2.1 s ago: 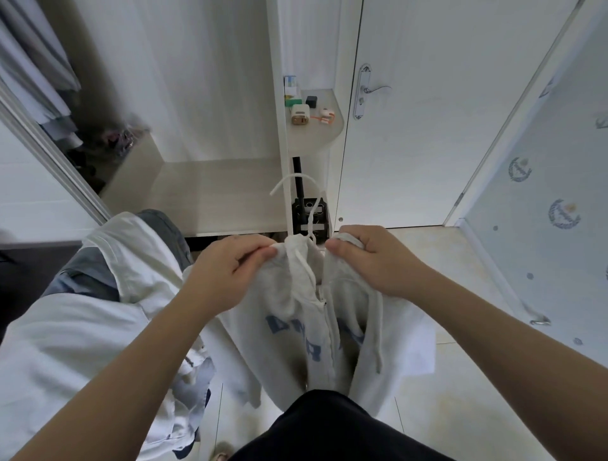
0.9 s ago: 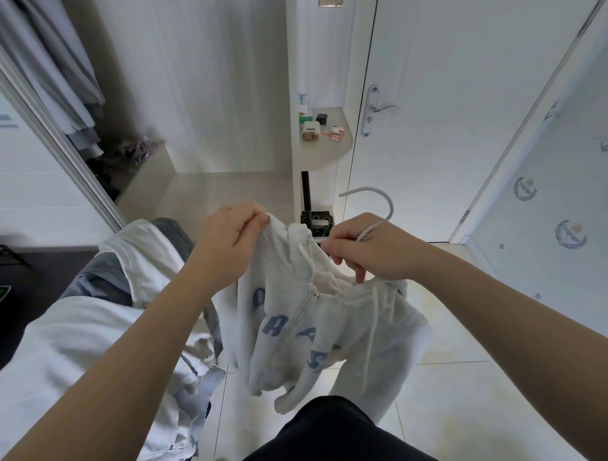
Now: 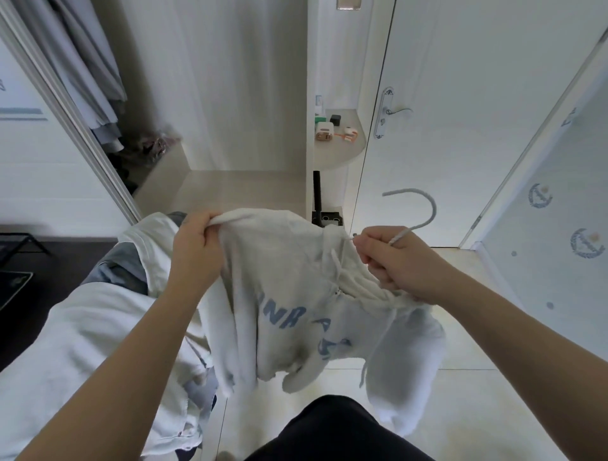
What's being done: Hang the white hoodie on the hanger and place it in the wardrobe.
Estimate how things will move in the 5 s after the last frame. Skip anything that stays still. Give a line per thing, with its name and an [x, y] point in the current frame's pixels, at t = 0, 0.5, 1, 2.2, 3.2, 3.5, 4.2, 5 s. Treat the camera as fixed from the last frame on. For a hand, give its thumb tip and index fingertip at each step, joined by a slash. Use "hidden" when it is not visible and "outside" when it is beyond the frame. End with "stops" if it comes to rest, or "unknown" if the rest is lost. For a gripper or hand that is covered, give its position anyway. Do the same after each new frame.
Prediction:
white hoodie with blue letters: [309, 304] [326, 327] [332, 333] [306, 298] [312, 293] [319, 285] [312, 293] [266, 198]
white wire hanger: [388, 247] [362, 253] [367, 242] [280, 193] [320, 214] [303, 172] [307, 180] [238, 62]
left hand: [211, 228]/[224, 220] [282, 235]/[281, 255] [304, 242]/[306, 225] [232, 213]/[237, 208] [265, 223]/[270, 220] [245, 195]/[260, 198] [254, 197]/[267, 197] [188, 85]/[204, 95]
right hand: [353, 239]/[374, 264] [333, 247]/[351, 270] [337, 238]/[352, 262] [395, 239]/[404, 243] [398, 194]/[388, 192] [387, 204]/[380, 178] [389, 238]/[379, 234] [319, 64]/[354, 96]

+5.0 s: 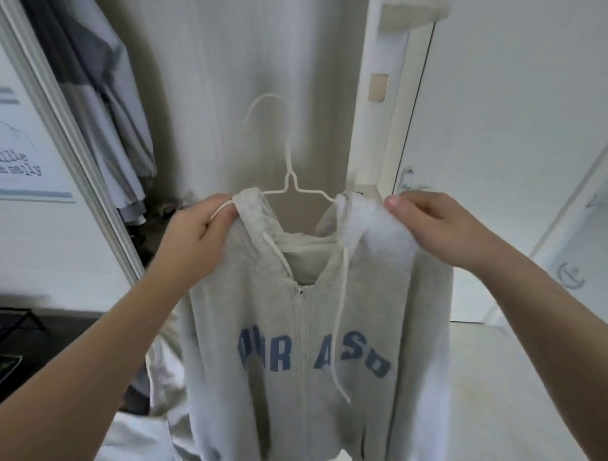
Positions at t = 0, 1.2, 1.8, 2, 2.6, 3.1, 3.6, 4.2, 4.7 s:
white hoodie with blue letters: [313, 337] [261, 64] [241, 14] outside outside outside outside [91, 0] outside
white wire hanger: [291, 185] outside outside outside outside outside outside outside outside
left hand: [233, 203]/[248, 210] outside outside outside outside outside outside outside outside
right hand: [382, 195]/[418, 225] outside outside outside outside outside outside outside outside

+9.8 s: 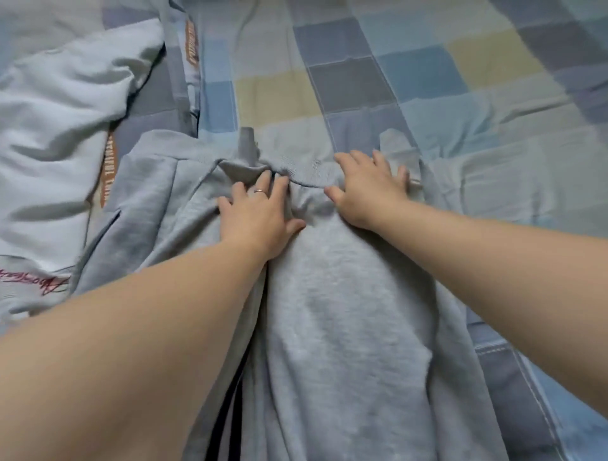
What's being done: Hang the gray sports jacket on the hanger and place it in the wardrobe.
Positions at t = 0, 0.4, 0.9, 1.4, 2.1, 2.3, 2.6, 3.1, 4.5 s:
left hand: [303, 217]/[280, 177] [294, 200]/[288, 193] unknown
right hand: [327, 185]/[337, 158] [339, 198]/[337, 191] unknown

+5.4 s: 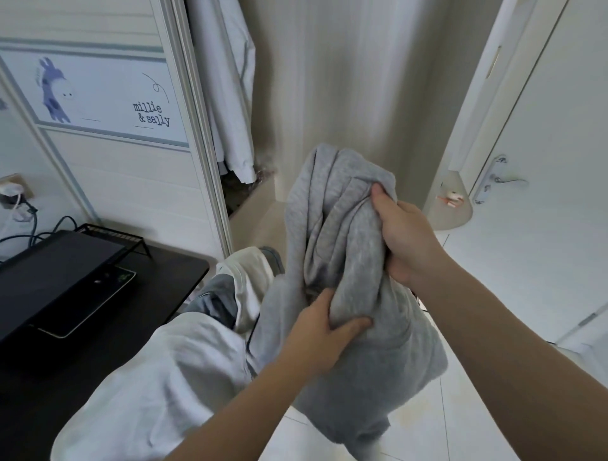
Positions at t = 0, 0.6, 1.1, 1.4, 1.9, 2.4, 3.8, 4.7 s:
gray sports jacket: [347, 295] [311, 373] [344, 331] [337, 346] [321, 370] [344, 336] [291, 400] [358, 354]
left hand: [373, 317]/[352, 298] [307, 248]/[294, 276] [331, 332]/[317, 341] [302, 288]/[291, 309] [288, 273]/[293, 289] [334, 306]/[312, 315] [277, 291]/[267, 298] [297, 311]/[301, 317]
right hand: [369, 185]/[352, 202] [310, 334]/[324, 305] [360, 228]/[347, 238] [357, 262]/[367, 239] [329, 325]/[323, 313] [354, 249]/[346, 249] [326, 349]/[332, 345] [381, 285]/[380, 289]

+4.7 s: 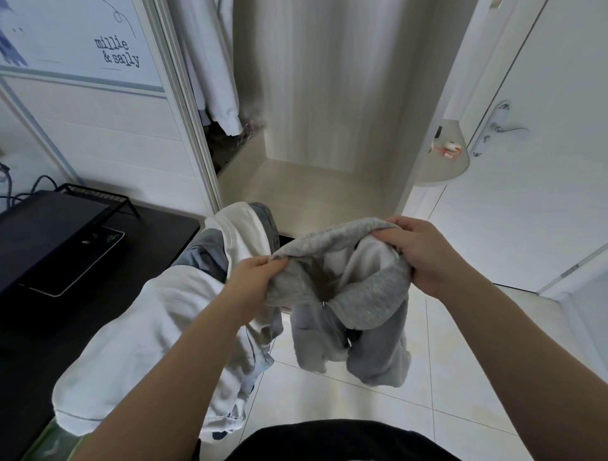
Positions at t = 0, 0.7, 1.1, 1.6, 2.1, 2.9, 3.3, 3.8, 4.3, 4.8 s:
gray sports jacket: [347, 299] [334, 318] [330, 318] [294, 325] [291, 314] [291, 307] [297, 311] [309, 229] outside outside
left hand: [286, 260]/[291, 267] [306, 272]/[295, 286] [282, 243]/[296, 257] [276, 236]/[296, 254] [237, 227]/[266, 236] [253, 223]/[287, 237] [268, 225]/[297, 242] [278, 104]/[277, 126] outside outside
right hand: [370, 231]/[369, 235] [340, 221]/[335, 226] [359, 247]/[369, 241] [318, 299]/[330, 306] [331, 281]/[317, 283] [348, 280]/[354, 283] [325, 284]/[328, 293] [368, 164]/[368, 171] outside outside

